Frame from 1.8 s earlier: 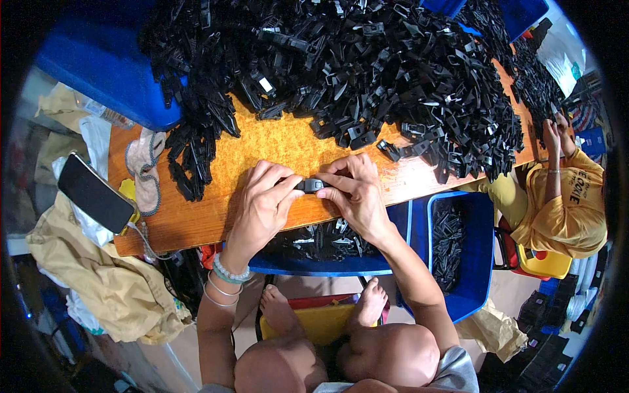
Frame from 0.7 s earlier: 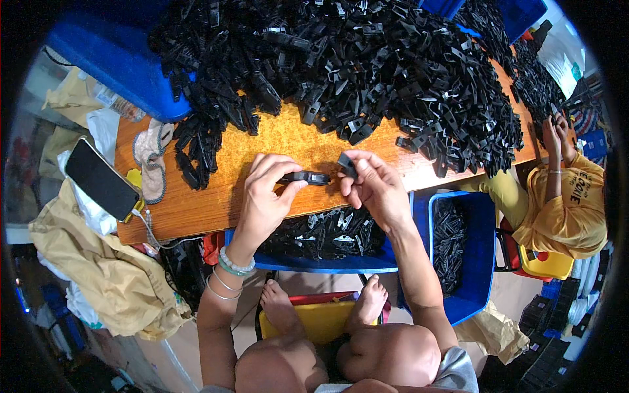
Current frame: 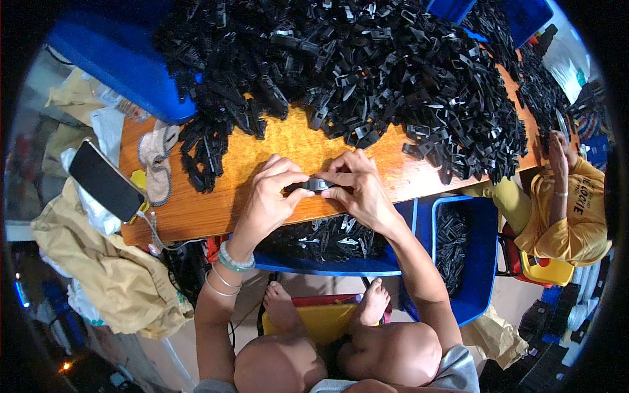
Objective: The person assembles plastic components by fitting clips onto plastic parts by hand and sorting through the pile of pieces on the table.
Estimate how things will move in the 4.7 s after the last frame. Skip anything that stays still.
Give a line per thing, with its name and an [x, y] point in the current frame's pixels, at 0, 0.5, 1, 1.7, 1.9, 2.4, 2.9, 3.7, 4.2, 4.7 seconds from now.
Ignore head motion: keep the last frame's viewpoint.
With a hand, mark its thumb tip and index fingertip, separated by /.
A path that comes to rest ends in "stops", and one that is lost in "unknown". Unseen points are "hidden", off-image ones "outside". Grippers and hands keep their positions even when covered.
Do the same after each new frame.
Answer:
beige cloth: [157, 160] [161, 134] [319, 158] [335, 196] [327, 215] [145, 159] [160, 155] stops
left hand: [308, 190]/[305, 180] [162, 146]/[151, 133] [324, 173]/[309, 140] [349, 220]/[345, 179] [326, 227]/[343, 217] [149, 177]/[142, 150] [227, 155]/[206, 129] [303, 171]/[286, 130] [319, 184]/[313, 135] [323, 194]/[316, 145]
right hand: [325, 196]/[320, 177] [347, 232]/[340, 210] [376, 199]/[369, 193] [373, 180]/[368, 166] [383, 177]/[379, 165] [377, 179]/[373, 171] [372, 177]/[369, 167] [370, 173]/[372, 150] outside outside

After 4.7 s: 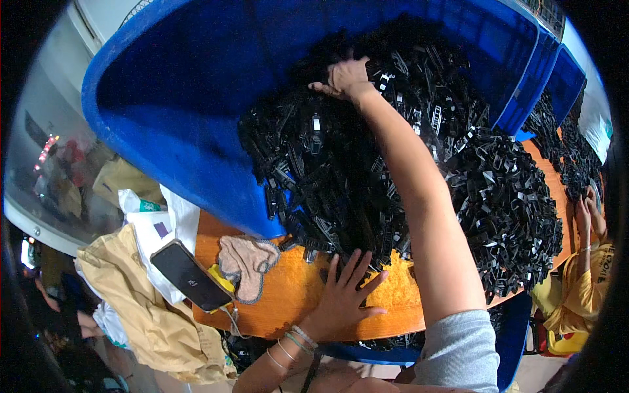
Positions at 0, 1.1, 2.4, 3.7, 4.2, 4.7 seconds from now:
long black plastic part: hidden hidden hidden [344, 216] [386, 323] [388, 323]
small black clip: hidden hidden hidden [419, 295] [415, 309] [406, 324]
left hand: [385, 312]/[386, 272] [382, 310]/[385, 274] [388, 294]/[382, 260] [353, 219]/[338, 203] [376, 326]/[378, 317] [375, 326]/[379, 317]
right hand: [308, 86]/[333, 76] [302, 129]/[331, 100] [322, 197]/[323, 159] [416, 307]/[419, 298] [411, 313]/[419, 298] [409, 331]/[412, 317]

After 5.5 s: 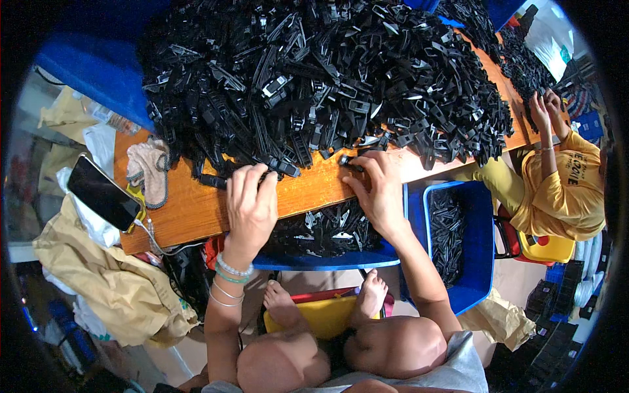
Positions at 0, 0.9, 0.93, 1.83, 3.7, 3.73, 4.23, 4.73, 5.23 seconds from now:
long black plastic part: [263, 177] [310, 195] [312, 194] hidden hidden hidden hidden hidden hidden
small black clip: [351, 163] [330, 195] [330, 195] hidden hidden hidden hidden hidden hidden
long black plastic part: [281, 166] [281, 166] [281, 166] [300, 182] hidden hidden hidden hidden hidden
long black plastic part: hidden hidden hidden hidden [342, 193] [343, 190] [331, 187] [328, 190] [332, 193]
small black clip: hidden hidden hidden hidden [374, 154] [374, 153] [375, 163] [345, 194] [365, 198]
left hand: [270, 184]/[271, 171] [297, 201]/[298, 189] [297, 201]/[299, 190] [320, 202]/[314, 183] [335, 193]/[346, 182] [339, 188]/[345, 178] [317, 190]/[319, 177] [315, 192]/[319, 179] [317, 195]/[321, 182]
right hand: [348, 179]/[357, 165] [334, 203]/[334, 187] [334, 204]/[335, 188] [356, 172]/[357, 162] [372, 160]/[379, 142] [366, 158]/[375, 141] [374, 174]/[384, 161] [350, 205]/[351, 186] [363, 208]/[368, 192]

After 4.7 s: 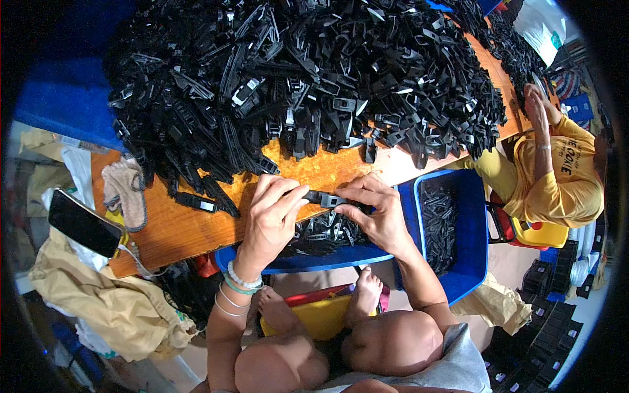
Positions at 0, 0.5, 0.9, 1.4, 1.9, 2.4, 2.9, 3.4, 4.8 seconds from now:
small black clip: [333, 200] [355, 203] [322, 200] hidden hidden hidden hidden hidden hidden
long black plastic part: hidden hidden hidden hidden [289, 197] [305, 201] hidden hidden hidden
small black clip: hidden hidden hidden [369, 150] [352, 172] [331, 197] hidden hidden hidden
long black plastic part: hidden hidden hidden hidden [239, 181] [239, 181] [239, 181] [287, 191] [311, 185]
small black clip: hidden hidden hidden hidden [351, 158] [351, 158] [351, 158] [363, 166] [322, 189]
left hand: [301, 200]/[304, 187] [303, 203]/[306, 190] [301, 206]/[309, 189] [267, 174]/[271, 151] [279, 209]/[277, 196] [288, 211]/[290, 198] [264, 209]/[252, 195] [292, 205]/[291, 197] [300, 195]/[304, 177]
right hand: [339, 211]/[338, 192] [352, 214]/[357, 197] [332, 213]/[333, 195] [361, 160]/[375, 144] [358, 177]/[350, 164] [335, 207]/[329, 186] [342, 200]/[344, 181] [373, 161]/[365, 152] [325, 203]/[330, 181]

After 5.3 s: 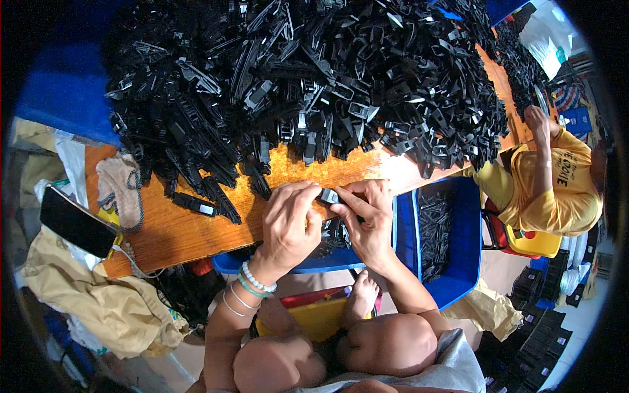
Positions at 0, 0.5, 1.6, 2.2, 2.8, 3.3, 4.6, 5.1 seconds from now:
long black plastic part: [258, 181] [265, 184] [311, 193] [322, 226] hidden hidden hidden hidden
small black clip: hidden [357, 143] [333, 193] hidden hidden hidden hidden hidden
long black plastic part: hidden hidden hidden hidden [289, 179] [300, 186] hidden hidden
small black clip: hidden hidden hidden hidden [369, 137] [360, 170] hidden hidden
small black clip: hidden hidden hidden hidden hidden hidden [346, 150] [349, 175]
left hand: [305, 200]/[315, 186] [261, 201]/[270, 180] [298, 205]/[300, 187] [307, 161]/[297, 143] [284, 190]/[278, 187] [284, 199]/[281, 190] [324, 144]/[310, 145] [312, 153]/[330, 132]
right hand: [333, 208]/[335, 190] [349, 153]/[357, 133] [336, 206]/[340, 188] [357, 172]/[364, 155] [372, 156]/[374, 133] [369, 173]/[358, 155] [340, 159]/[352, 150] [349, 185]/[355, 163]

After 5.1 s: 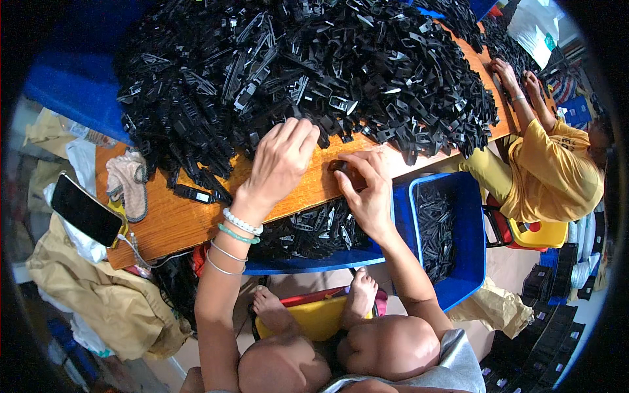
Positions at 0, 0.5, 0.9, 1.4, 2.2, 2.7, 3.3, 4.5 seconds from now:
small black clip: [338, 166] [340, 171] [319, 185] hidden hidden hidden hidden hidden
long black plastic part: hidden hidden hidden hidden [277, 184] [291, 197] hidden hidden
small black clip: hidden [304, 145] [304, 145] [304, 145] [318, 180] [316, 190] hidden hidden
long black plastic part: hidden hidden hidden hidden [266, 155] [266, 155] [266, 155] [299, 189]
small black clip: hidden hidden hidden hidden [304, 162] [304, 162] [304, 162] [322, 194]
left hand: [301, 145]/[316, 126] [300, 188]/[297, 168] [288, 192]/[297, 177] [249, 161]/[257, 142] [278, 207]/[284, 188] [282, 201]/[282, 173] [290, 191]/[285, 156] [282, 194]/[287, 176]
right hand: [339, 176]/[343, 155] [342, 182]/[348, 165] [324, 200]/[323, 182] [312, 170]/[312, 152] [318, 192]/[321, 173] [321, 202]/[318, 182] [311, 194]/[317, 174] [323, 208]/[326, 187]

